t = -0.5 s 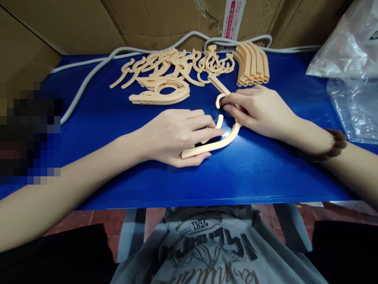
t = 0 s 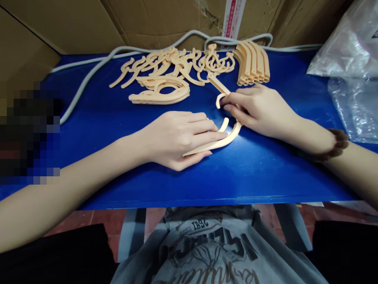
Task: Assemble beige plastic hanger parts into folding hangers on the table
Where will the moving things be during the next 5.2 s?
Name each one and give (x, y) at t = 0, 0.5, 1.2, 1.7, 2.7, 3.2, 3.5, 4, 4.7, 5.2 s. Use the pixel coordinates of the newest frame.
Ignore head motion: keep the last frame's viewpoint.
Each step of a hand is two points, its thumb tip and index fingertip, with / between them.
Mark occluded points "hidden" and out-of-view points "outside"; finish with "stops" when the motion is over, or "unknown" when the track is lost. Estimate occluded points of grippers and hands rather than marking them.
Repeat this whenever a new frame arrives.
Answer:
beige plastic folding hanger: (235, 129) (236, 129) (236, 129) (236, 129) (237, 129) (237, 128) (237, 127) (227, 124) (220, 121) (219, 121)
left hand: (211, 147)/(224, 136) (210, 145)/(223, 136) (210, 143)/(222, 135) (210, 144)/(223, 136) (212, 143)/(223, 135) (212, 141)/(222, 134) (208, 135)/(223, 131) (209, 138)/(221, 134) (210, 130)/(222, 130) (213, 131)/(220, 133)
right hand: (225, 107)/(218, 106) (225, 107)/(218, 107) (225, 107)/(216, 107) (225, 107)/(216, 106) (225, 107)/(216, 107) (225, 107)/(217, 106) (225, 108)/(217, 106) (223, 115)/(213, 113) (221, 121)/(218, 121) (221, 122)/(217, 121)

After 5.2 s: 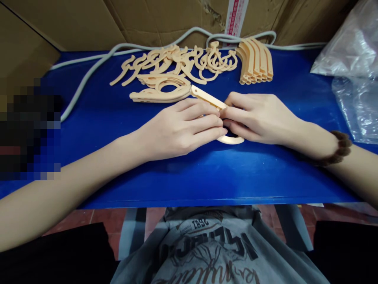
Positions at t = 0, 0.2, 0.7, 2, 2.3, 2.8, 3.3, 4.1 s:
beige plastic folding hanger: (221, 121) (220, 123) (220, 130) (218, 141) (221, 143) (232, 148) (233, 151) (207, 154)
left hand: (215, 130)/(222, 132) (213, 130)/(219, 135) (214, 132)/(217, 142) (205, 114)/(201, 119) (207, 122)/(209, 123) (214, 139)/(220, 135) (218, 143)/(224, 136) (215, 143)/(203, 145)
right hand: (223, 122)/(219, 120) (227, 124)/(218, 122) (220, 122)/(207, 112) (219, 120)/(209, 110) (223, 113)/(213, 93) (221, 114)/(206, 101) (219, 124)/(204, 107) (221, 116)/(212, 97)

